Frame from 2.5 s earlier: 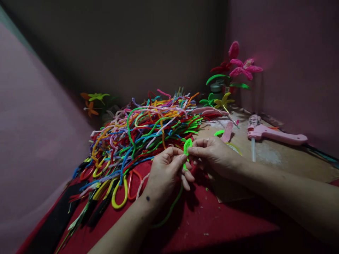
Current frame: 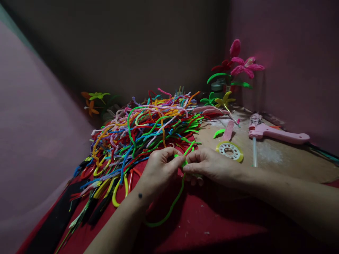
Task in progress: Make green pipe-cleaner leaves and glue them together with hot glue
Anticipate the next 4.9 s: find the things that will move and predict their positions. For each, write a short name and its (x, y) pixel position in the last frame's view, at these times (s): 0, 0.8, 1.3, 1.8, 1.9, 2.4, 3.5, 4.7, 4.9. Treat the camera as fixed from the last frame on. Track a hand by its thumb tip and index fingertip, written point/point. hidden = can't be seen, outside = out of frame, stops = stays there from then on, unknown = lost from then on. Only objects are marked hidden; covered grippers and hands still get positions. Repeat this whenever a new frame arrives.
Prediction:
green pipe-cleaner leaf: (181, 159) (182, 161) (185, 160) (186, 160) (186, 159) (188, 143) (189, 148) (190, 144) (189, 144)
left hand: (186, 157)/(185, 164) (186, 161)/(186, 168) (185, 155)/(184, 163) (187, 155)/(187, 157) (184, 151)/(184, 154) (189, 156)/(191, 163) (189, 160)/(190, 160) (194, 156)/(194, 159) (195, 157)/(197, 160)
right hand: (185, 170)/(187, 179) (186, 171)/(190, 180) (186, 167)/(187, 174) (187, 166)/(191, 173) (186, 164)/(191, 170) (187, 149)/(186, 153) (187, 155)/(198, 160) (189, 149)/(194, 157) (188, 150)/(194, 159)

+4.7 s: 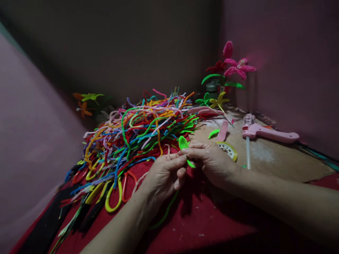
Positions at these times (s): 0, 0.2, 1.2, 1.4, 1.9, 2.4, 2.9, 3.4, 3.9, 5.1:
green pipe-cleaner leaf: (184, 145) (184, 146) (185, 155) (183, 155) (182, 151) (183, 158) (182, 145) (175, 151) (176, 151) (176, 156)
left hand: (188, 157)/(189, 161) (189, 159)/(192, 161) (189, 162)/(185, 170) (187, 162)/(182, 170) (185, 162)/(182, 169) (187, 163)/(180, 172) (181, 153)/(180, 158) (177, 151)/(176, 154) (179, 155)/(178, 154) (179, 154)/(178, 156)
right hand: (183, 151)/(188, 159) (182, 152)/(188, 160) (185, 147)/(186, 152) (184, 147)/(185, 150) (182, 157)/(179, 161) (182, 148)/(178, 151) (180, 148)/(183, 156) (177, 162)/(183, 168) (181, 162)/(187, 168) (178, 166)/(187, 173)

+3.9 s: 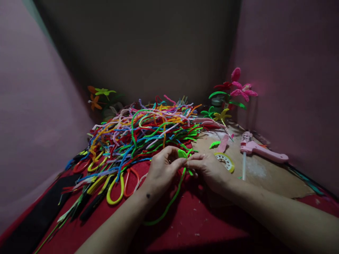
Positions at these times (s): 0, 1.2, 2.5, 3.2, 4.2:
green pipe-cleaner leaf: (183, 155) (182, 159) (190, 147) (184, 156) (185, 158)
left hand: (185, 159)/(184, 158) (186, 158)/(184, 159) (195, 167)/(193, 173) (188, 159)/(187, 152) (189, 161)/(188, 159)
right hand: (186, 165)/(191, 171) (184, 168)/(191, 176) (189, 155)/(192, 159) (185, 166)/(194, 172) (187, 170)/(190, 175)

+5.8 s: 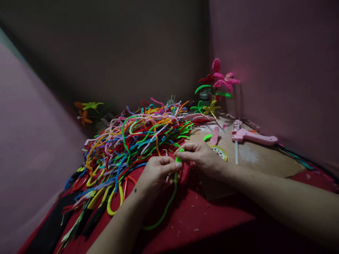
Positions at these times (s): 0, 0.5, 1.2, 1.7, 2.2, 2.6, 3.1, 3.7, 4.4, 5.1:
green pipe-cleaner leaf: (179, 157) (181, 154) (187, 129) (206, 134) stops
long green pipe cleaner: (172, 200) (172, 200) (172, 200) (172, 200) (172, 200) (172, 200) (177, 185) (174, 169) (170, 155) (171, 164)
left hand: (182, 164)/(177, 173) (182, 160)/(179, 170) (187, 135)/(184, 141) (202, 129)/(200, 133) (174, 160)/(175, 162) (171, 181)/(170, 186) (171, 193)/(169, 199) (164, 179)/(168, 178) (156, 153)/(159, 157) (141, 148)/(151, 144)
right hand: (179, 155)/(176, 158) (179, 151)/(178, 157) (169, 186)/(178, 191) (168, 194)/(176, 193) (177, 217)/(186, 216) (178, 220)/(187, 218) (178, 215)/(182, 215) (173, 160)/(167, 167) (181, 144)/(179, 145) (187, 135)/(184, 137)

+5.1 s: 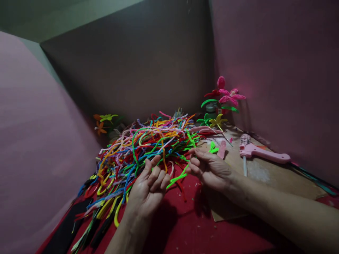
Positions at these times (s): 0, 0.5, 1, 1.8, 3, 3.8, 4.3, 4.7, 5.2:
long green pipe cleaner: (178, 179) (182, 184) (178, 184) (169, 191) (175, 178) (166, 173) (162, 167) (159, 167) (158, 164)
left hand: (150, 161)/(160, 158) (140, 180)/(149, 175) (129, 177)/(131, 184) (121, 186)/(121, 191) (170, 146)/(173, 147) (162, 147)/(162, 147) (147, 144)/(147, 144) (143, 144)/(142, 144) (146, 145)/(144, 145)
right hand: (194, 150)/(191, 152) (198, 144)/(197, 146) (204, 145)/(206, 146) (204, 145)/(207, 150) (179, 146)/(179, 146) (170, 161)/(175, 164) (167, 164)/(168, 169) (167, 166)/(162, 170) (165, 171)/(165, 182)

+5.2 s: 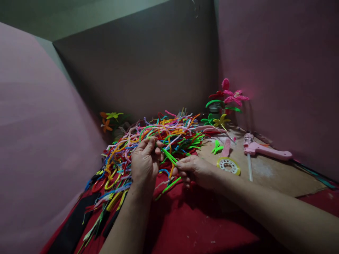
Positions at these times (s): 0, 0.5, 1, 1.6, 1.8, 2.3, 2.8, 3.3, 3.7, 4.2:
long green pipe cleaner: (169, 157) (170, 145) (170, 147) (168, 145) (167, 145) (167, 144) (167, 144) (169, 145) stops
left hand: (158, 139)/(156, 139) (174, 146)/(177, 145) (178, 147)/(177, 152) (177, 147)/(176, 152) (175, 146)/(173, 152) (175, 145)/(171, 152) (176, 147)/(172, 155) (183, 152)/(176, 160) stops
right hand: (175, 164)/(176, 174) (178, 158)/(180, 168) (181, 158)/(180, 163) (178, 164)/(176, 166) (179, 161)/(175, 167) (177, 163)/(175, 169) (177, 162)/(178, 169) (181, 161)/(184, 169) (182, 161)/(185, 171) (181, 165)/(180, 173)

